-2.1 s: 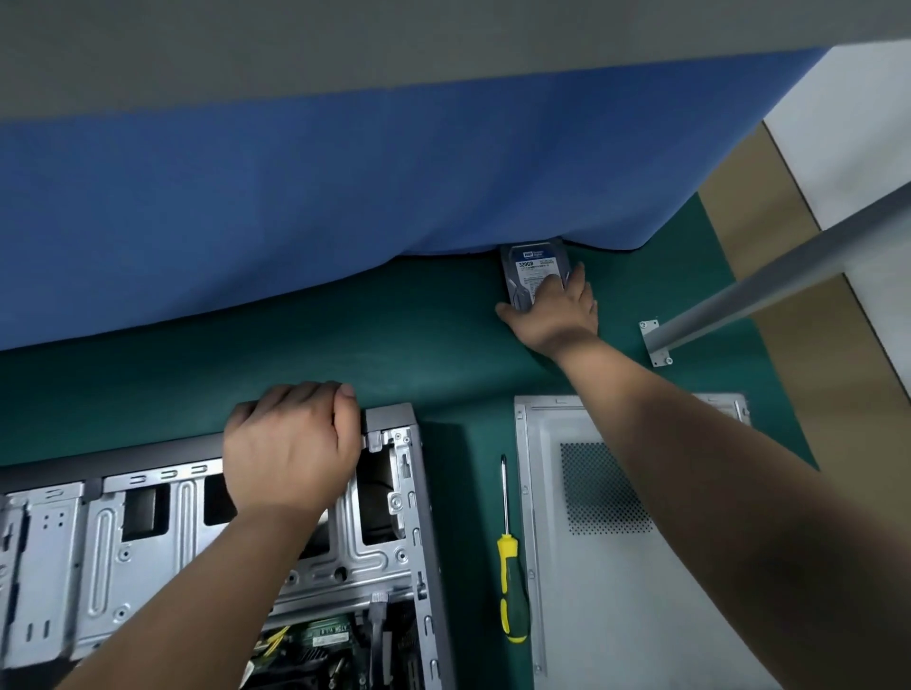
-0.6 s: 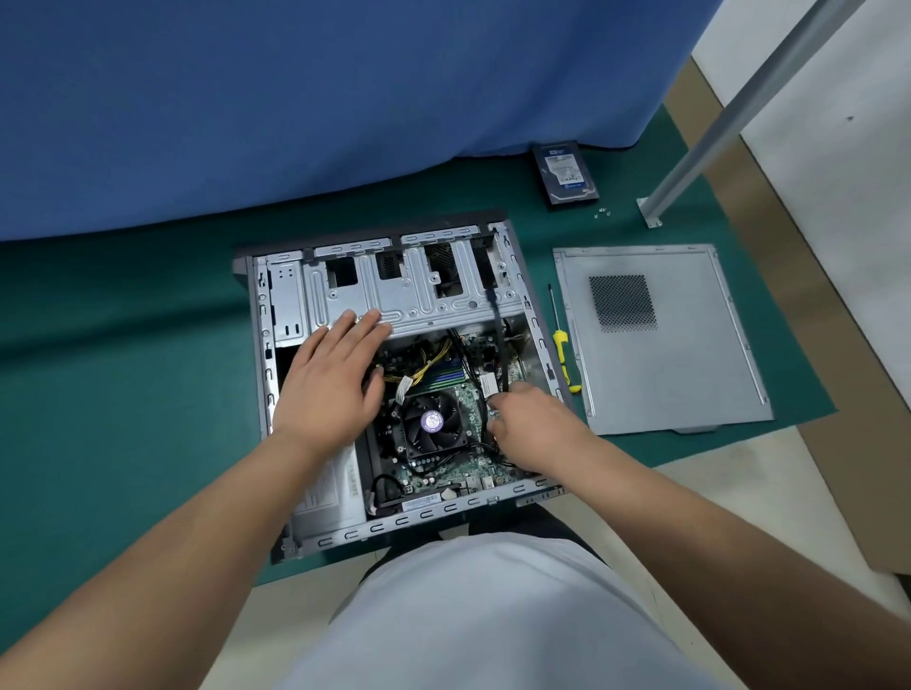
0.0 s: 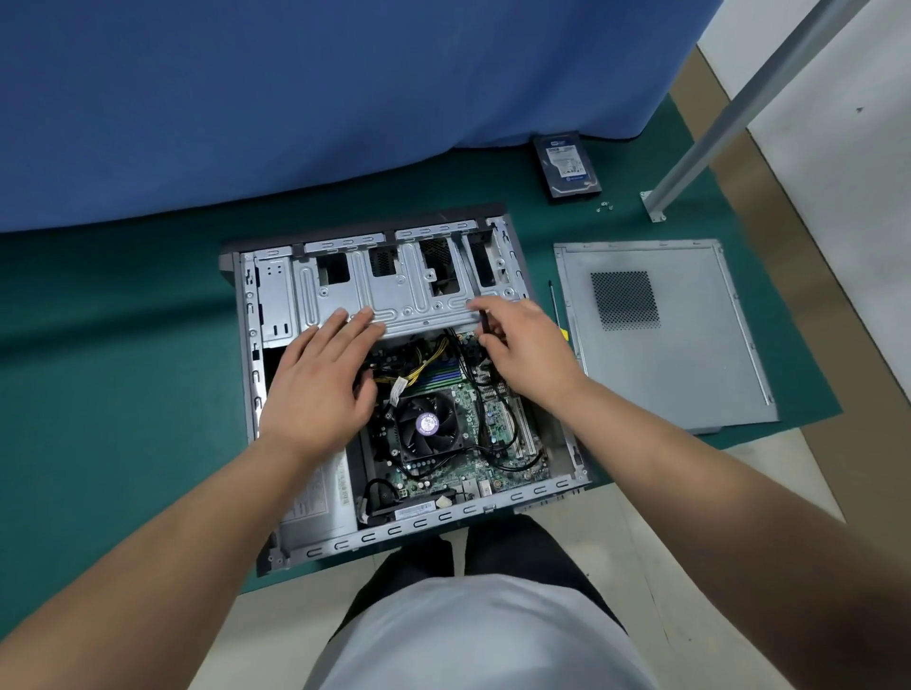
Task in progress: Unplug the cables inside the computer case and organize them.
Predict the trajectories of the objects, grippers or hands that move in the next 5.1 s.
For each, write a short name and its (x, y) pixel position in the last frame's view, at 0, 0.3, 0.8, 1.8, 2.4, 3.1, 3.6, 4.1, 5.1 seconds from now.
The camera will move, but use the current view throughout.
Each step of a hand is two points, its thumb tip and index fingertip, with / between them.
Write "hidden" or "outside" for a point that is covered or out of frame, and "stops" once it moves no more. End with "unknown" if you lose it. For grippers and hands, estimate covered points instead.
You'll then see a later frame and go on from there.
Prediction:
black SATA data cable with white label: (483, 313) (480, 302) (477, 276) (463, 293) (471, 312) (476, 311) (475, 315) (475, 306) (376, 262)
left hand: (365, 373)/(374, 322) (363, 373)/(375, 323) (365, 370)/(376, 321) (468, 401)/(475, 376) (491, 364)/(481, 342) (486, 362)/(478, 336) (491, 370)/(489, 354) (483, 379)/(470, 375) (428, 314)/(432, 324)
right hand: (483, 338)/(472, 300) (479, 330)/(485, 315) (478, 317)/(487, 307) (452, 294)/(434, 257) (452, 294)/(434, 262) (452, 295)/(435, 265) (451, 294)/(435, 263) (457, 289)/(441, 264) (442, 311)/(434, 308)

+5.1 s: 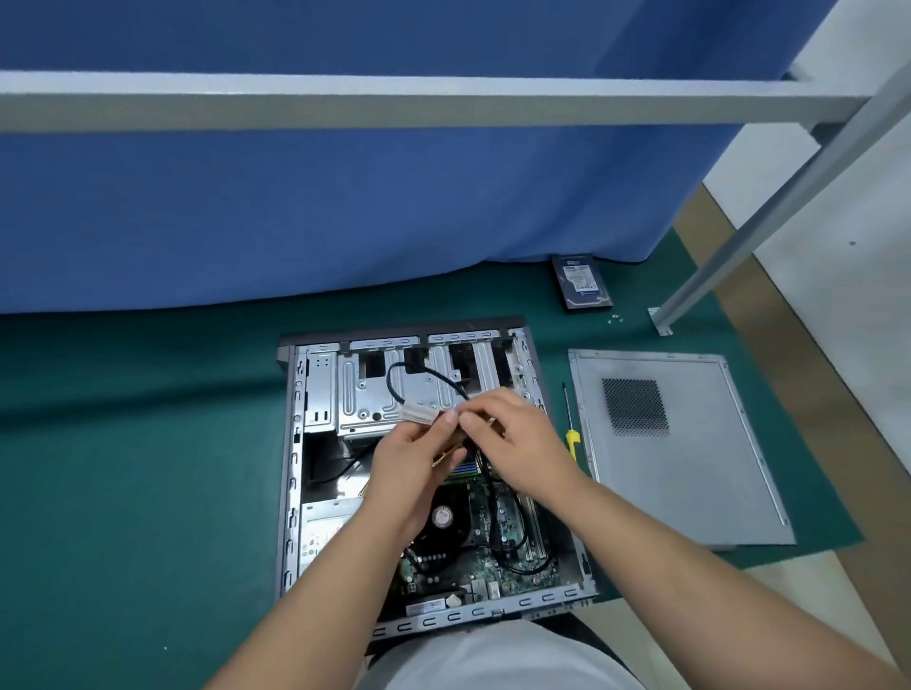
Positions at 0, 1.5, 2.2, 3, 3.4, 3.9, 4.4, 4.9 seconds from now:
black SATA data cable with white label: (414, 370) (481, 435) (528, 300) (544, 276) (541, 279) (535, 284) stops
black multi-connector power cable: (492, 512) (492, 512) (492, 512) (492, 512) (492, 512) (492, 512) (491, 498) (491, 494)
left hand: (454, 416)/(456, 424) (445, 373)/(458, 392) (490, 281)/(502, 299) (444, 312)/(433, 332) (444, 312)/(434, 334) (460, 339)/(456, 323) (405, 472)/(412, 427) (395, 477)/(401, 449)
right hand: (467, 415)/(459, 410) (489, 441)/(498, 454) (551, 342)/(553, 359) (553, 299)/(559, 299) (545, 303)/(563, 305) (530, 393)/(525, 380) (522, 537)/(534, 536) (525, 544)/(517, 546)

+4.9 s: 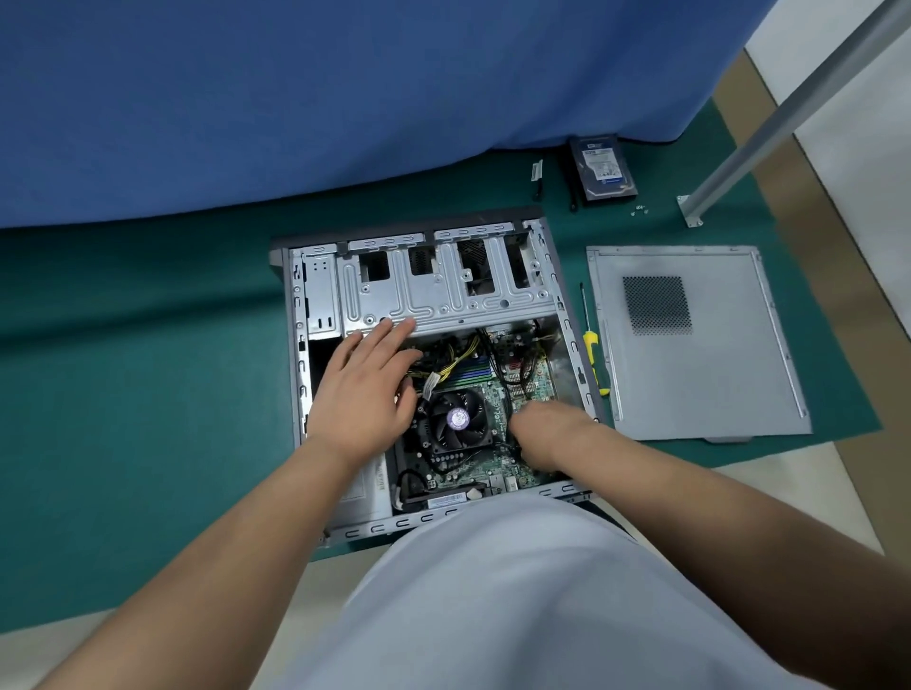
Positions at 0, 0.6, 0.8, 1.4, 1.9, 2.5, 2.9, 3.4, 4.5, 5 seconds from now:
black multi-connector power cable: (505, 398) (495, 384) (469, 358) (403, 259) (203, 316) (283, 330) (286, 341) (288, 343) (276, 315) (272, 309)
left hand: (407, 382)/(412, 355) (414, 374)/(426, 366) (410, 360)/(436, 375) (333, 310)/(364, 317) (238, 330)/(249, 327) (351, 373)/(356, 359) (375, 372)/(362, 382) (394, 374)/(381, 379) (386, 370)/(388, 355) (390, 372)/(391, 354)
right hand: (542, 443)/(534, 444) (489, 405)/(503, 417) (485, 352)/(498, 364) (429, 288)/(408, 239) (451, 348)/(435, 302) (509, 367)/(480, 303) (503, 365)/(482, 303) (504, 349)/(502, 333) (461, 342)/(454, 327) (453, 343)/(451, 329)

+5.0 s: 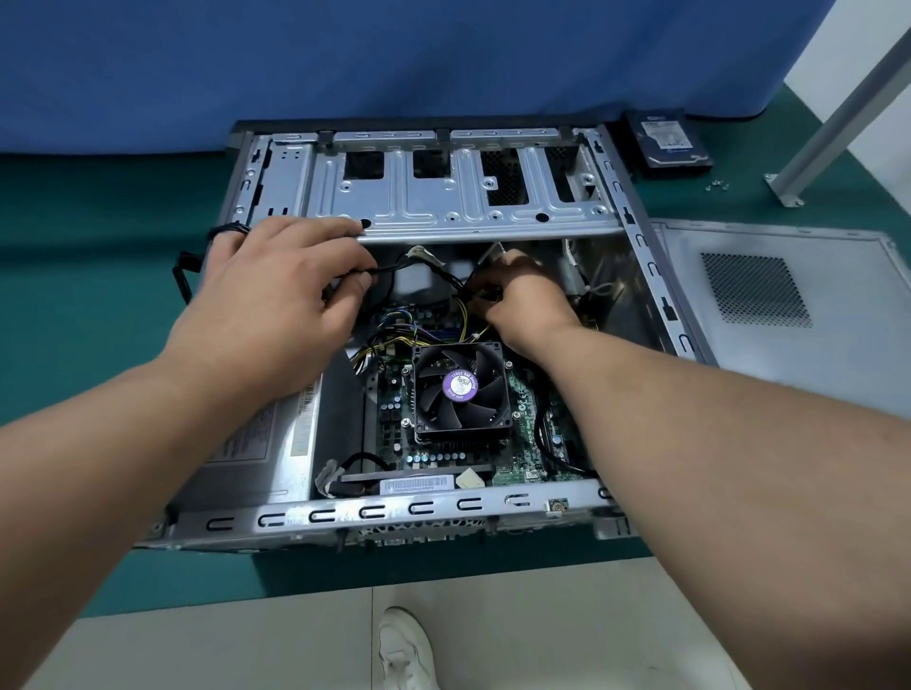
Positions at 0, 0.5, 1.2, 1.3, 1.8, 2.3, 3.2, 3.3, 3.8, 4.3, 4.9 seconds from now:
black multi-connector power cable: (235, 230) (234, 230) (234, 229) (233, 231) (234, 229) (233, 233) (202, 212) (322, 190) outside (444, 61) (549, 164)
left hand: (362, 273)/(373, 267) (361, 274)/(372, 268) (358, 273)/(368, 268) (358, 272)/(369, 268) (359, 272)/(369, 270) (355, 270)/(363, 264) (356, 236)/(365, 225) (346, 174)/(332, 188) outside outside (580, 104)/(556, 212)
right hand: (470, 302)/(469, 285) (475, 300)/(463, 292) (475, 300)/(461, 289) (475, 298)/(462, 287) (476, 295)/(463, 281) (497, 288)/(494, 292) (403, 233)/(410, 229) (408, 192)/(412, 212) (446, 92)/(431, 62) (491, 130)/(550, 186) (558, 107)/(538, 144)

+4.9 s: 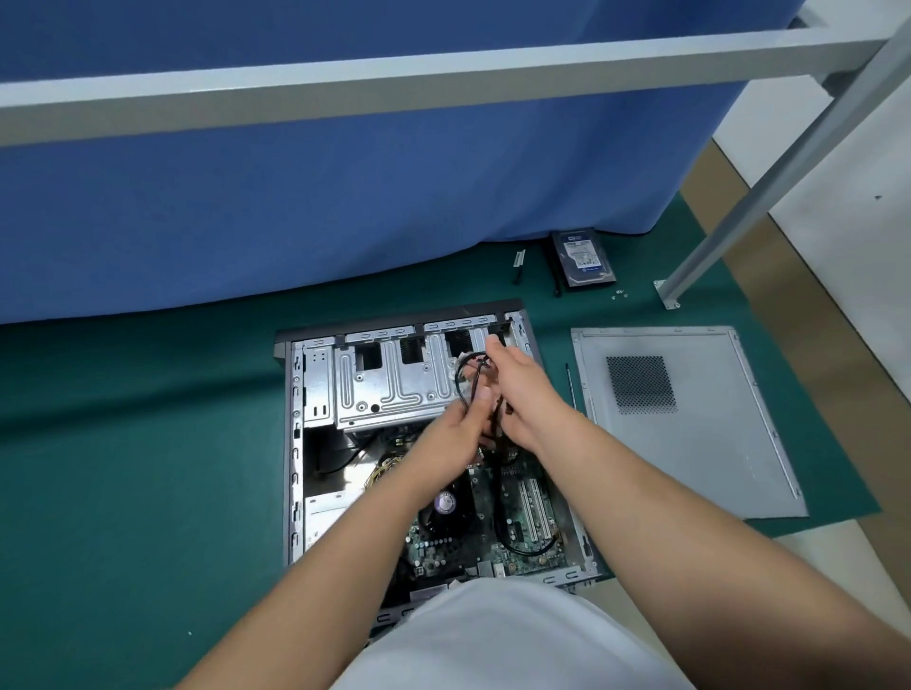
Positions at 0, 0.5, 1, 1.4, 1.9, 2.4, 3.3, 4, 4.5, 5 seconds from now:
black multi-connector power cable: (481, 384) (501, 403) (500, 423) (487, 389) (485, 326) (520, 280) (545, 276) (533, 257) (534, 270) (534, 270)
left hand: (491, 384)/(488, 404) (518, 428)/(513, 443) (511, 420)/(495, 451) (475, 380)/(486, 416) (483, 336)/(504, 332) (525, 296)/(537, 306) (436, 294)/(418, 323) (428, 295)/(413, 318) (429, 298)/(415, 322) (448, 336)/(441, 311)
right hand: (485, 340)/(475, 359) (504, 352)/(486, 380) (507, 350)/(508, 383) (498, 338)/(483, 363) (495, 334)/(489, 319) (533, 310)/(531, 286) (555, 287)/(552, 288) (540, 283)/(552, 264) (531, 280)/(545, 271) (509, 387)/(525, 335)

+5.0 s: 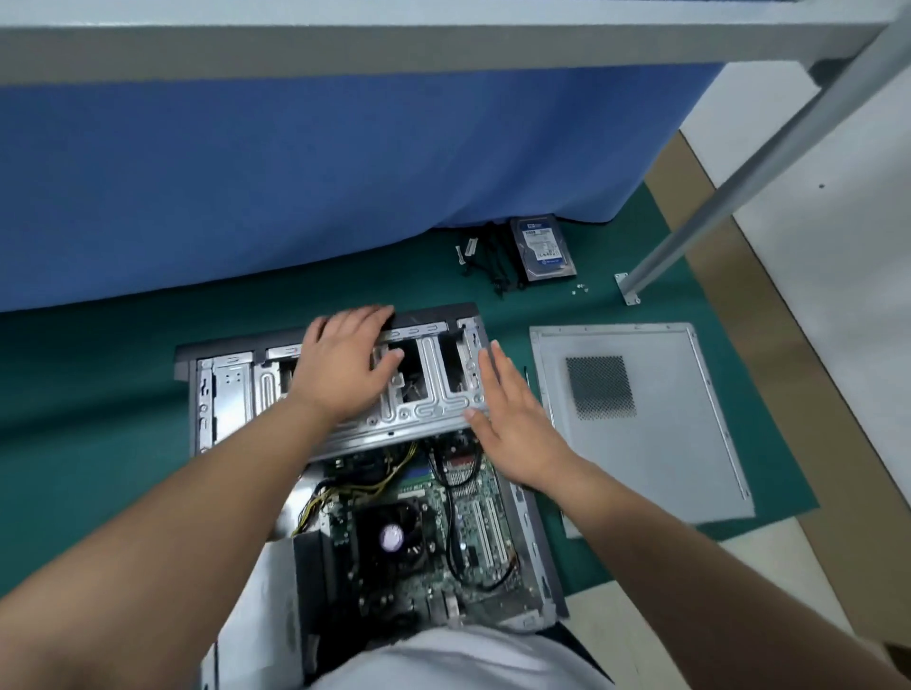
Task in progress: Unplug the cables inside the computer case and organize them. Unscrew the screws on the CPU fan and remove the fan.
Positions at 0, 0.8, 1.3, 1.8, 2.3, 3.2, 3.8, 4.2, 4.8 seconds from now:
yellow and green screwdriver: (527, 378) (527, 378) (527, 378) (527, 378) (538, 438) (503, 403) (448, 488) (484, 465) (475, 477)
left hand: (395, 349)/(388, 316) (366, 553)/(384, 508) (366, 547)/(385, 508) (365, 549)/(388, 506) (357, 528)/(365, 500) (351, 510)/(361, 452) (385, 543)/(384, 530) (401, 571)/(397, 509) (398, 566)/(392, 500)
right hand: (466, 409)/(484, 348) (482, 577)/(481, 571) (428, 607)/(434, 607) (439, 557)/(429, 563) (540, 463)/(552, 449) (536, 438)/(521, 420) (440, 472)/(467, 442) (480, 454)/(510, 430) (472, 468)/(497, 440)

